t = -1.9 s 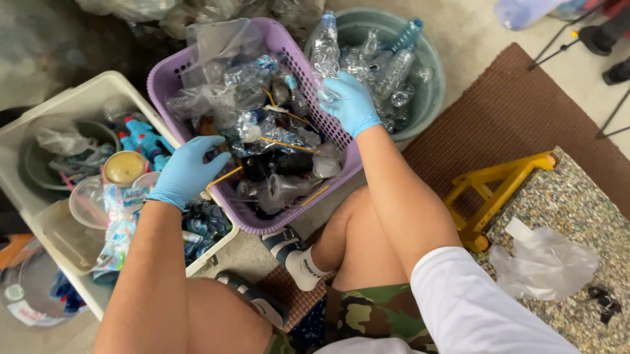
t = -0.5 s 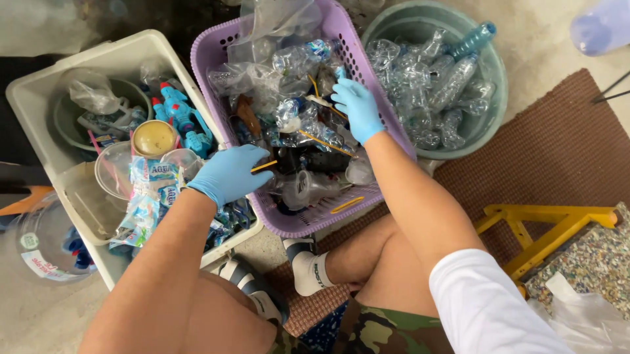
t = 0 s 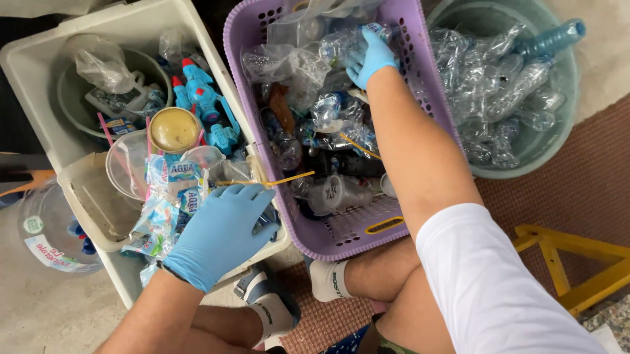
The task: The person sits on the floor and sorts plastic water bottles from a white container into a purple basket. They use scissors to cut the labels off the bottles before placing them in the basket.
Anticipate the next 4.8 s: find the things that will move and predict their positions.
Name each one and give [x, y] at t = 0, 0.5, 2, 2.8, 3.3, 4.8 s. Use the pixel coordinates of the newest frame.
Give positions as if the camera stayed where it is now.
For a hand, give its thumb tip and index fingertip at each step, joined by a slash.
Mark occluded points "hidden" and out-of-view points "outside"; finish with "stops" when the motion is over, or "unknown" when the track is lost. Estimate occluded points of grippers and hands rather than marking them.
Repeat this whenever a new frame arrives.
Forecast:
clear Aqua water bottle: [349, 44] [351, 69] [46, 286] outside [68, 199] [26, 225]
blue-handled scissors: hidden hidden hidden [174, 236] [190, 236] [236, 206]
blue Aqua bottle label: [374, 33] [372, 39] [10, 273] outside [22, 183] outside
left hand: [274, 225]/[275, 192] [255, 236]/[247, 211] [10, 285]/[14, 250] outside [7, 181]/[5, 142] outside
right hand: [364, 29]/[359, 40] [365, 44]/[360, 42] [261, 213]/[264, 215] [199, 222]/[190, 179] [196, 232]/[181, 208] [257, 216]/[252, 199]

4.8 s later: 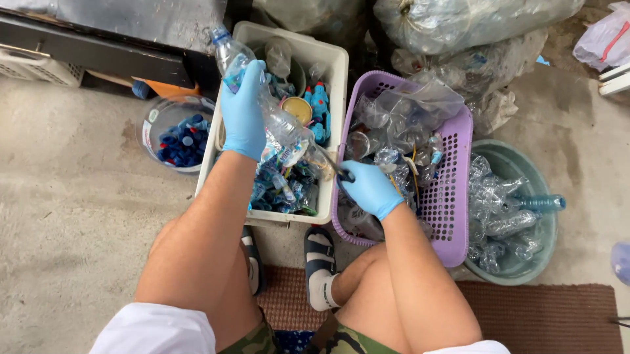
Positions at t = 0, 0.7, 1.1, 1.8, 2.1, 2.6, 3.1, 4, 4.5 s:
clear Aqua water bottle: [260, 94] [284, 101] [325, 131] [342, 138] [341, 138] [338, 138] [331, 127] [342, 137] [335, 133]
blue-handled scissors: [333, 165] [316, 208] [320, 205] stops
blue Aqua bottle label: [239, 74] [275, 82] [323, 118] [342, 127] [341, 125] [340, 126] [328, 119] [327, 128] [323, 115]
left hand: [257, 65]/[247, 52] [295, 81]/[287, 72] [336, 116]/[319, 94] [333, 128]/[329, 128] [311, 117]/[303, 119] [324, 122]/[315, 120] [312, 117]/[306, 122] [316, 122]/[317, 121] [317, 121]/[316, 125]
right hand: [339, 179]/[338, 170] [320, 195]/[319, 194] [334, 155]/[343, 121] [339, 142]/[339, 124] [344, 137]/[348, 122] [343, 135]/[342, 118] [314, 156]/[347, 111] [325, 156]/[328, 124] [331, 150]/[340, 117]

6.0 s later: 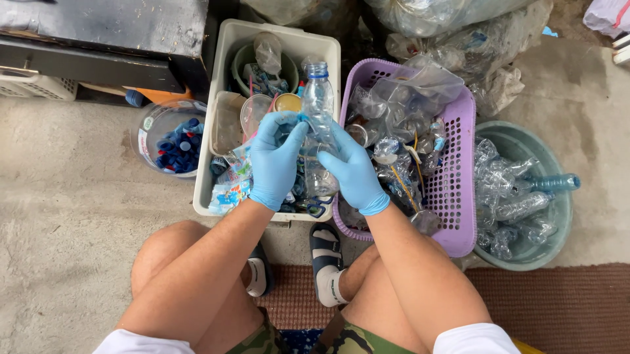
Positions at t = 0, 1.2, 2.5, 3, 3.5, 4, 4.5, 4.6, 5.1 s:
clear Aqua water bottle: [319, 130] [356, 114] [506, 231] stops
clear Aqua water bottle: hidden hidden [425, 180] [425, 180] [405, 177] [432, 171] [414, 197] [389, 193] [258, 138]
blue Aqua bottle label: [297, 119] [266, 121] hidden hidden hidden hidden hidden hidden hidden
blue Aqua bottle label: hidden hidden hidden hidden hidden hidden [385, 180] [368, 178] [269, 132]
left hand: [303, 123]/[296, 120] [265, 126]/[258, 116] [353, 168]/[357, 152] [339, 192]/[343, 178] [329, 207]/[333, 194] [337, 199]/[341, 185] [372, 215]/[383, 143] [368, 205]/[370, 136] [287, 135]/[257, 96]
right hand: [312, 151]/[323, 113] [352, 119]/[354, 108] [517, 238]/[517, 237] [522, 191]/[540, 187] [396, 195]/[409, 186] [438, 176]/[457, 162] [392, 194]/[433, 155] [373, 193]/[412, 150] [316, 197]/[311, 189]

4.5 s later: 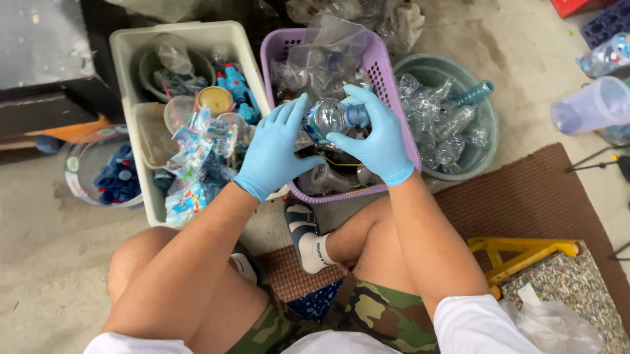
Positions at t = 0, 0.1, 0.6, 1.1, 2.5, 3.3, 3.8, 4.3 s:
clear Aqua water bottle: [331, 120] [311, 125] [175, 112] [170, 79] [181, 88] [152, 93] [162, 89] [230, 105]
blue-handled scissors: hidden hidden hidden [271, 182] [257, 136] [268, 155] [268, 172] [259, 179]
blue Aqua bottle label: [315, 124] [301, 128] [193, 113] [170, 71] [180, 90] [134, 83] [151, 82] [231, 105]
left hand: [320, 162]/[304, 93] [313, 154]/[289, 89] [210, 110]/[167, 82] [170, 70]/[167, 51] [196, 88]/[175, 58] [146, 69]/[122, 65] [175, 71]/[147, 63] [247, 102]/[223, 84]
right hand: [326, 134]/[346, 87] [308, 138]/[326, 87] [271, 169]/[264, 165] [280, 176]/[281, 178] [270, 156]/[257, 146] [283, 162]/[281, 154] [274, 171]/[277, 173] [250, 157]/[248, 99]

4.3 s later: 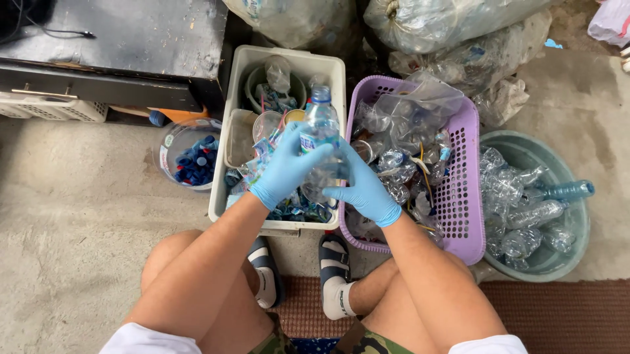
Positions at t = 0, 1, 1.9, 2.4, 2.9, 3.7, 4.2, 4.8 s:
clear Aqua water bottle: [321, 146] [336, 144] [335, 148] [335, 153] [340, 148] [339, 151] [336, 158] [340, 154]
blue Aqua bottle label: [318, 141] [337, 137] [335, 141] [334, 144] [337, 147] [337, 145] [326, 151] [315, 144]
left hand: [334, 144]/[317, 120] [326, 150]/[326, 150] [312, 136]/[311, 137] [315, 140]/[313, 142] [336, 156]/[325, 152] [327, 148]/[321, 146] [328, 147]/[317, 146] [317, 144]/[314, 145]
right hand: [318, 191]/[334, 138] [317, 176]/[343, 134] [324, 180]/[355, 133] [324, 181]/[352, 131] [324, 180]/[364, 133] [327, 178]/[353, 132] [343, 170]/[340, 140] [348, 163]/[348, 141]

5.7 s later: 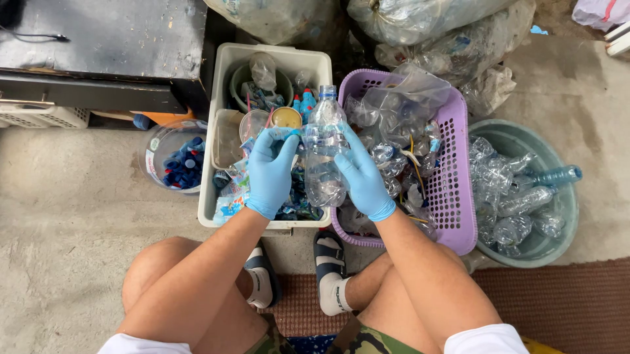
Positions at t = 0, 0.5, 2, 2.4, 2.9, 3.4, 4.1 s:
clear Aqua water bottle: [326, 148] [326, 151] [416, 122] [513, 176] [516, 212] hidden hidden
left hand: [296, 137]/[291, 136] [307, 141]/[307, 138] [346, 187]/[352, 171] [363, 209]/[377, 189] [354, 203]/[363, 187] [351, 200]/[360, 183] [303, 185]/[298, 175]
right hand: [339, 155]/[345, 130] [316, 173]/[342, 127] [415, 131]/[419, 120] [507, 170]/[501, 180] [497, 213]/[522, 221] [514, 183]/[529, 181] [328, 185]/[329, 183]

